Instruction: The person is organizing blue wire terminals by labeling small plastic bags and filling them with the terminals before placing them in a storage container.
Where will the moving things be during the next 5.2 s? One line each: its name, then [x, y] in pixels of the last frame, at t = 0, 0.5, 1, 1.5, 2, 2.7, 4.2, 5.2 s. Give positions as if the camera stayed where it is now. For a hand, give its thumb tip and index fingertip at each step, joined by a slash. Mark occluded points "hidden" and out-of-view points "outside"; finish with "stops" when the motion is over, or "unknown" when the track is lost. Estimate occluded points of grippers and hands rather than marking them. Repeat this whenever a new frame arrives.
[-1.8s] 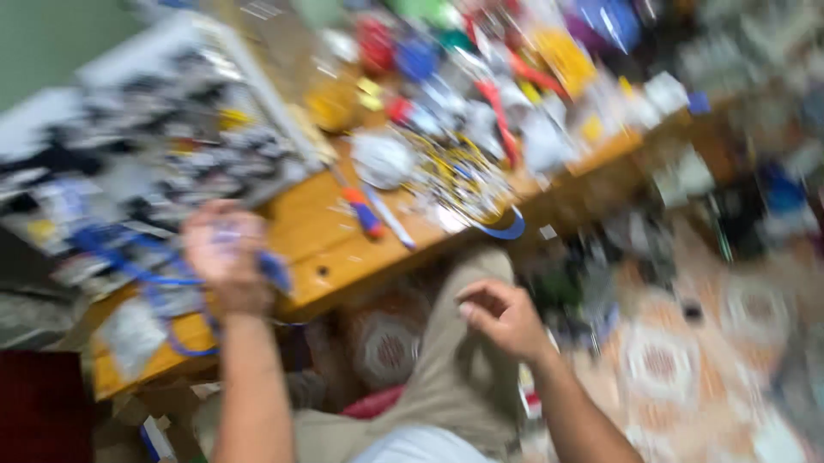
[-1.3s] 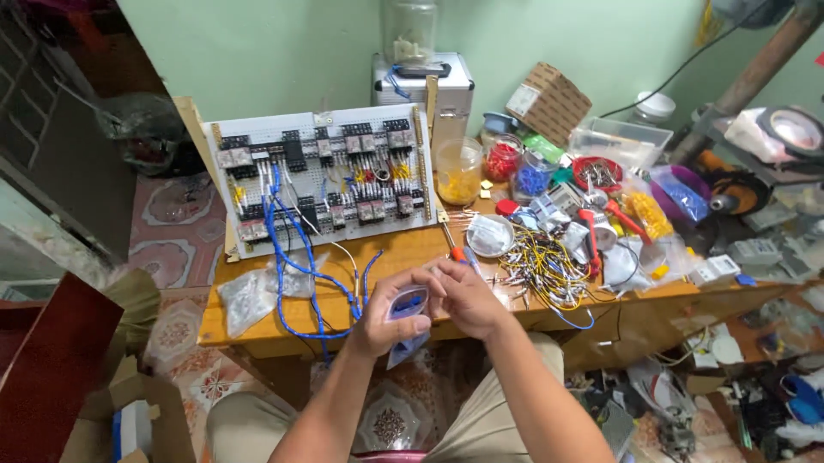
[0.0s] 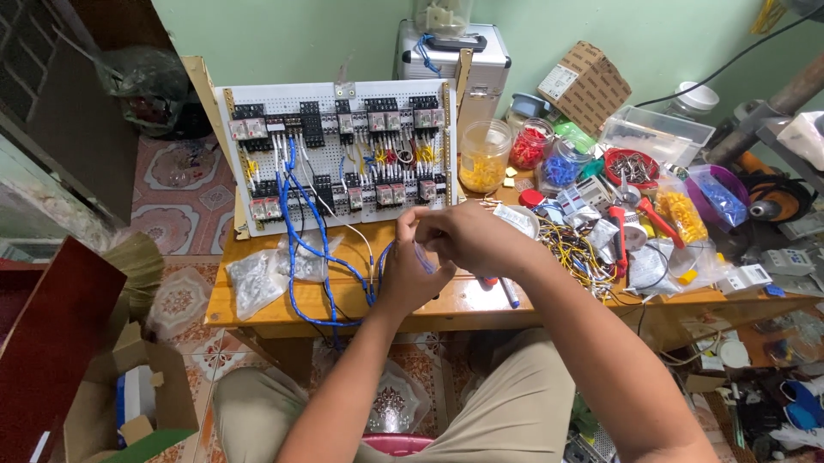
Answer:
small zip bag of blue terminals: [422, 260] [424, 247] [416, 252] [429, 261] [432, 262] [429, 273] [430, 279] [428, 256]
left hand: [454, 266]/[427, 214] [456, 258]/[423, 211] [448, 243]/[413, 214] [432, 239]/[431, 234] [423, 233]/[427, 235] [439, 244]/[441, 246] [422, 248]/[423, 250] [434, 273]/[424, 262]
right hand: [432, 245]/[427, 246] [430, 251]/[429, 221] [446, 240]/[436, 234] [449, 241]/[453, 239] [449, 238]/[450, 234] [441, 250]/[442, 246] [432, 259]/[433, 253] [432, 269]/[435, 249]

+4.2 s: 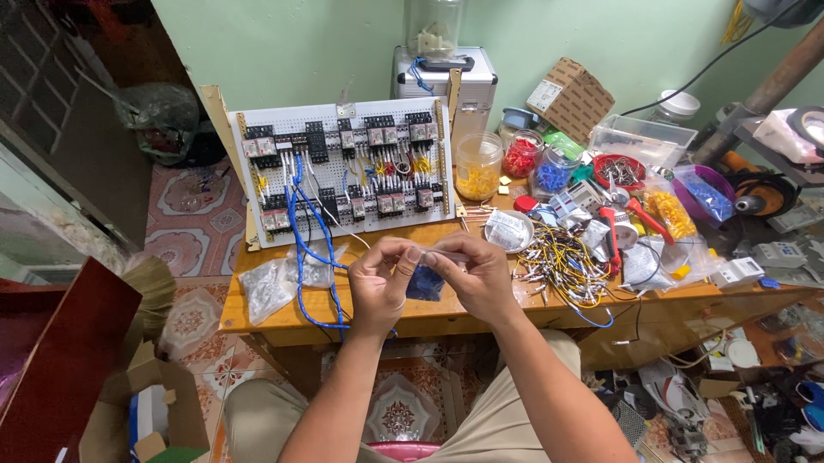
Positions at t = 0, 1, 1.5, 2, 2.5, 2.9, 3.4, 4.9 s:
small zip bag of blue terminals: [425, 277] [424, 258] [399, 246] [402, 251] [424, 280] [420, 293] [396, 259] [400, 262]
white marker with blue end: [505, 281] [505, 281] [502, 269] [501, 243] [465, 235] [445, 227] [471, 242] [434, 265]
left hand: [416, 248]/[418, 250] [431, 275]/[421, 265] [406, 262]/[393, 249] [416, 270]/[403, 249] [424, 296]/[429, 280] [418, 300]/[424, 290] [395, 260]/[394, 239] [411, 274]/[405, 244]
right hand: [427, 258]/[427, 253] [429, 270]/[431, 252] [501, 270]/[505, 259] [518, 267]/[520, 258] [455, 245]/[457, 228] [418, 238]/[418, 240] [477, 240]/[471, 242] [420, 255]/[421, 253]

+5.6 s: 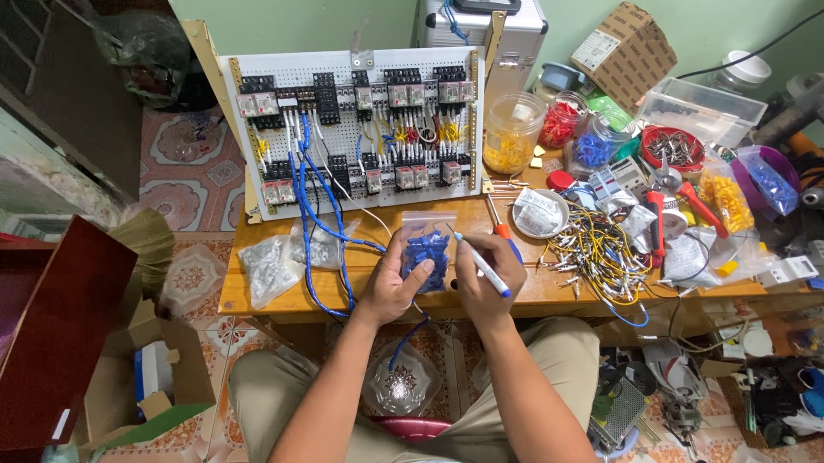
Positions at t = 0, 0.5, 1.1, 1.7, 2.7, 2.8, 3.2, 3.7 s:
small zip bag of blue terminals: [426, 252] [405, 261] [380, 312] [404, 325] [442, 269] [470, 259] [588, 253] [796, 154]
white marker with blue end: [483, 266] [505, 259] [463, 292] [448, 319] [526, 241] [511, 230] [507, 227] [502, 222]
left hand: [435, 266]/[430, 227] [392, 233]/[408, 236] [361, 274]/[453, 251] [381, 279]/[444, 258] [424, 258]/[418, 248] [457, 265]/[439, 245] [560, 285]/[543, 252] [467, 254]/[452, 234]
right hand: [462, 238]/[465, 238] [495, 251]/[485, 250] [456, 301]/[453, 291] [425, 344]/[428, 331] [517, 246]/[525, 226] [527, 249]/[532, 231] [566, 285]/[562, 265] outside/[818, 170]

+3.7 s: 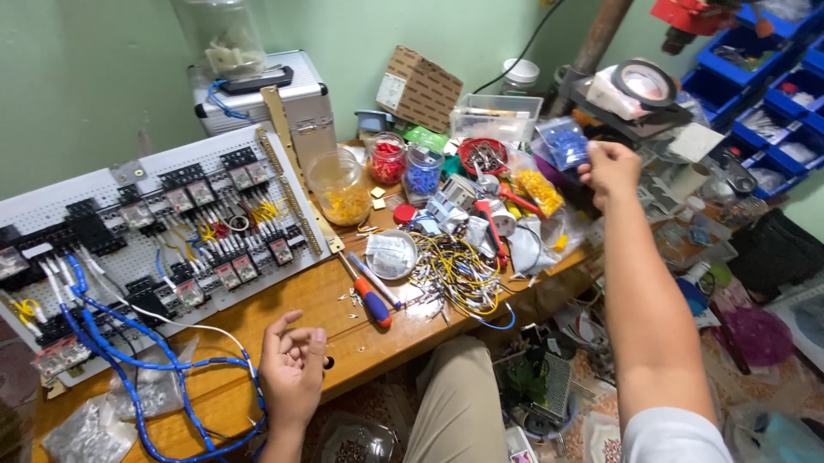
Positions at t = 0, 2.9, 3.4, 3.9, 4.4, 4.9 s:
bunch of empty clear zip bags: hidden hidden outside outside [96, 436] [254, 356]
right hand: [591, 142]/[588, 146] [328, 337]/[333, 340] [339, 337]/[348, 341] [332, 330]/[337, 327] [325, 335]/[319, 320] [352, 295]/[344, 278]

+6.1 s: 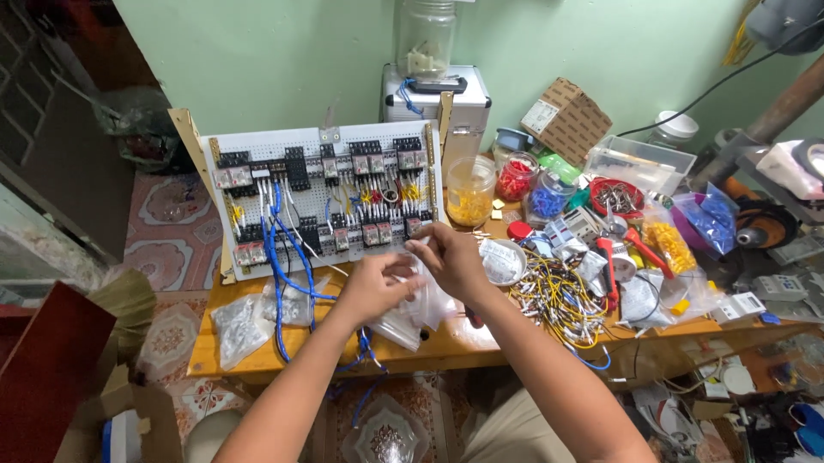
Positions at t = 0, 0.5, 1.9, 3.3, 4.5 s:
single empty clear zip bag: [425, 293] [425, 290] [390, 321] [396, 330] [396, 318]
left hand: [420, 282]/[415, 268] [405, 265]/[408, 270] [393, 304]/[390, 311] [395, 304]/[389, 321] [406, 347]/[385, 279]
right hand: [413, 245]/[414, 238] [425, 275]/[422, 242] [395, 322]/[391, 328] [401, 309]/[403, 318] [416, 300]/[424, 324]

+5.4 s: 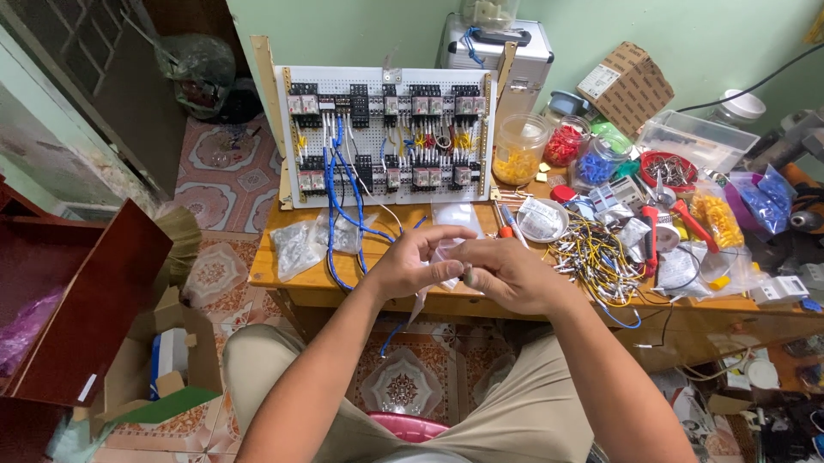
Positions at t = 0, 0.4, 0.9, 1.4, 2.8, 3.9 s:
single empty clear zip bag: [435, 268] [440, 267] [429, 274] [431, 272] [409, 251] [413, 252]
left hand: [464, 269]/[475, 235] [463, 300]/[471, 256] [458, 289]/[470, 267] [460, 275]/[470, 262] [425, 250]/[431, 229] [420, 252]/[431, 234]
right hand: [462, 269]/[441, 270] [457, 301]/[444, 260] [462, 325]/[433, 267] [457, 331]/[447, 284] [820, 379]/[807, 348] [609, 171]/[653, 147]

